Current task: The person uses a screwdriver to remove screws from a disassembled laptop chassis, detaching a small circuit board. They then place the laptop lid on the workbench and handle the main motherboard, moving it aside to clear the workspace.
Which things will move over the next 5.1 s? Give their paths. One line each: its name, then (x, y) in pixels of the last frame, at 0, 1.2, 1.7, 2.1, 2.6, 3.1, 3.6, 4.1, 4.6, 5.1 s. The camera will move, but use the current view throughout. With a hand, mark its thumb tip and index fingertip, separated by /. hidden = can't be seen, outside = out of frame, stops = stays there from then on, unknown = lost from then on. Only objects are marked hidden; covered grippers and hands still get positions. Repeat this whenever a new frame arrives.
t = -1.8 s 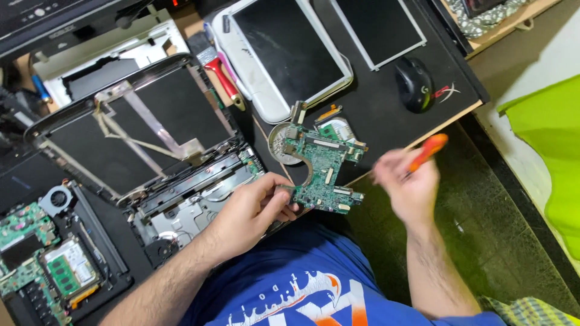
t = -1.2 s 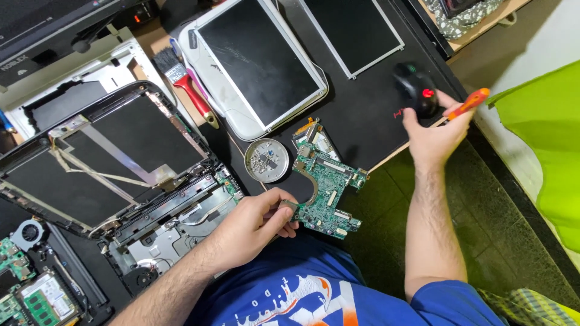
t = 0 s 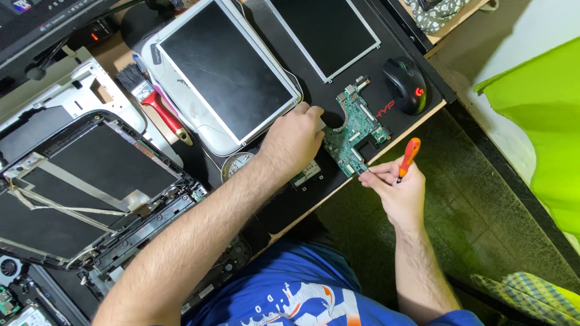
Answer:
orange and red screwdriver: (408, 160) (212, 247) (218, 222) (216, 220) (156, 246) (156, 250) (154, 254) (125, 281) (125, 285) (123, 270)
green motherboard with round cutout: (355, 129) (315, 156) stops
left hand: (318, 136)/(317, 115) outside (151, 300)/(116, 284) (160, 315)/(94, 298) (153, 300)/(102, 289) (153, 298)/(102, 285) (153, 299)/(97, 285) (154, 298)/(94, 285) (153, 298)/(93, 284) (154, 298)/(98, 283)
right hand: (365, 173)/(392, 176) (194, 260)/(199, 256) (201, 227)/(216, 216) (198, 225)/(214, 216) (152, 252)/(146, 232) (151, 256)/(145, 240) (149, 258)/(144, 246) (128, 284)/(112, 275) (126, 303)/(117, 273) (118, 268)/(122, 264)

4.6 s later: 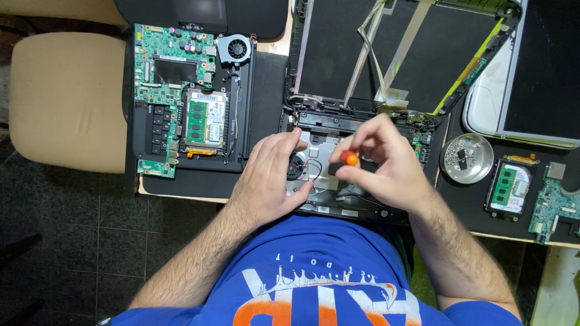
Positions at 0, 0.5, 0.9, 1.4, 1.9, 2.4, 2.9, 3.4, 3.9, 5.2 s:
orange and red screwdriver: (348, 158) (348, 144) (350, 142) (360, 140) (441, 166) (532, 180) (356, 158) (321, 156) (315, 161) (328, 138)
left hand: (307, 180)/(300, 129) (307, 180)/(301, 132) (309, 181)/(315, 144) (308, 180)/(319, 151) (312, 180)/(318, 148) (302, 173)/(294, 152) (294, 178)/(294, 175) (292, 176)/(292, 176) (292, 176)/(293, 177) (282, 177)/(280, 184)
right hand: (334, 172)/(351, 144) (353, 140)/(345, 138) (356, 141)/(339, 133) (367, 143)/(352, 127) (444, 167)/(448, 153) (505, 170)/(500, 172) (338, 163)/(364, 132) (310, 159)/(319, 140) (306, 163)/(306, 150) (310, 148)/(310, 138)

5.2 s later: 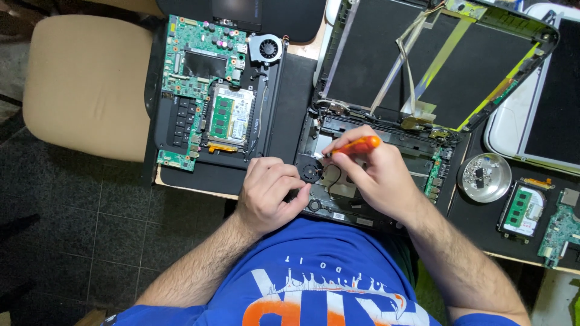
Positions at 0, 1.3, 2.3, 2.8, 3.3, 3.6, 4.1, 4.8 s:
orange and red screwdriver: (355, 147) (317, 143) (320, 149) (317, 147) (318, 144) (317, 139) (323, 143) (320, 144)
left hand: (305, 180)/(302, 188) (305, 176)/(303, 184) (305, 177)/(301, 183) (305, 176)/(302, 183) (319, 188)/(316, 182) (315, 184)/(314, 183) stops
right hand: (336, 155)/(337, 145) (316, 152)/(313, 131) (325, 147)/(315, 132) (321, 146)/(310, 145) (327, 138)/(310, 123) (329, 134)/(305, 133) (319, 147)/(321, 131) (312, 152)/(308, 136)

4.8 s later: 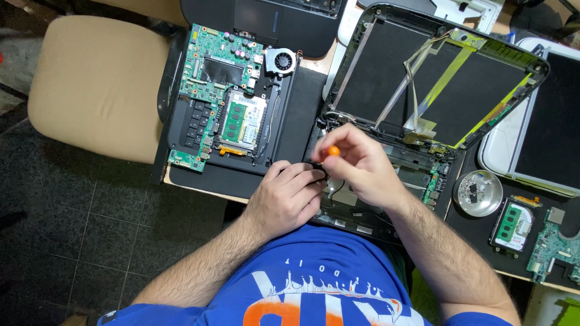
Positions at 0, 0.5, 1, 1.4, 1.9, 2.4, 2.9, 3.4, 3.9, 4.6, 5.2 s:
orange and red screwdriver: (331, 152) (331, 147) (331, 153) (334, 155) (339, 142) (329, 162) (322, 168) (427, 198) (496, 219) (466, 220) (334, 188)
left hand: (320, 188)/(321, 188) (324, 189)/(321, 189) (321, 188)/(321, 189) (320, 188)/(320, 189) (322, 190)/(324, 186) (322, 190)/(323, 187) (321, 189)/(321, 186) (326, 194)/(328, 189) (324, 193)/(328, 189) (312, 187)/(316, 182) (313, 210)/(306, 191)
right hand: (323, 159)/(319, 145) (341, 141)/(314, 128) (326, 156)/(328, 140) (322, 163)/(326, 147) (353, 139)/(326, 129) (325, 167)/(324, 159) (324, 167)/(322, 162) (408, 191)/(406, 184) (481, 205)/(477, 206) (486, 217)/(447, 213) (319, 189)/(325, 181)

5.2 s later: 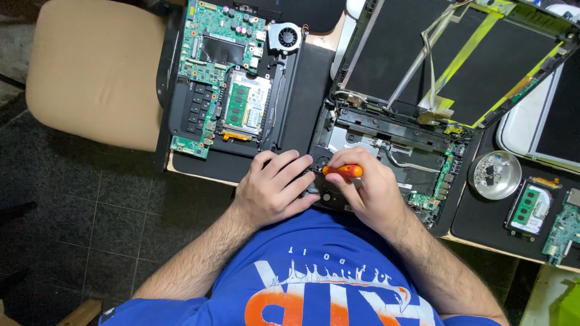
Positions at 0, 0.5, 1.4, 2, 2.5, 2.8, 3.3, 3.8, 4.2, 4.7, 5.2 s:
orange and red screwdriver: (343, 171) (335, 181) (331, 172) (331, 172) (324, 169) (327, 168) (328, 170) (326, 170) (323, 164) (329, 171) (325, 162)
left hand: (321, 195)/(313, 175) (322, 192)/(311, 175) (319, 186)/(309, 176) (315, 184)/(309, 176) (315, 181)/(308, 178) stops
right hand: (327, 173)/(333, 164) (315, 188)/(316, 180) (335, 173)/(322, 174) (323, 182)/(320, 165) (336, 161)/(313, 166) (333, 166)/(314, 170) (335, 166)/(321, 153) (326, 171)/(315, 171) (334, 158)/(311, 165) (319, 179)/(319, 157) (334, 156)/(313, 161)

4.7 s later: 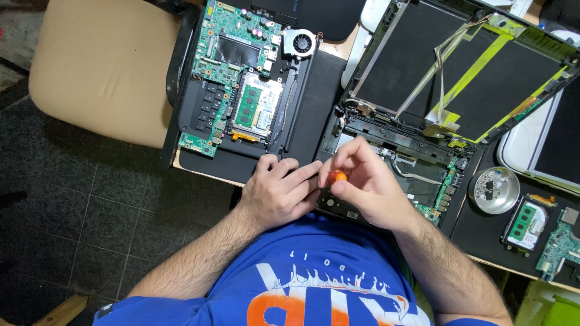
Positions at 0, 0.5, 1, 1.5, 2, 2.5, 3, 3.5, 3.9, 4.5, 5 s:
orange and red screwdriver: (337, 177) (333, 168) (331, 170) (341, 165) (340, 162) (350, 158) (365, 166) stops
left hand: (321, 185)/(317, 180) (320, 184)/(318, 180) (321, 184)/(314, 182) (318, 186)/(316, 183) (318, 185)/(315, 185) (319, 179)/(319, 180) (323, 171)/(320, 175) (314, 172)/(311, 175) (316, 174)/(313, 172) (316, 172)/(315, 173) (309, 166)/(310, 167)
right hand: (327, 184)/(327, 163) (344, 163)/(322, 167) (324, 179)/(322, 162) (335, 175)/(331, 145) (330, 167)/(327, 153) (343, 164)/(337, 146) (358, 171)/(353, 153) (353, 172)/(351, 155) (353, 172)/(350, 157) (355, 170)/(358, 159) (357, 168)/(360, 157)

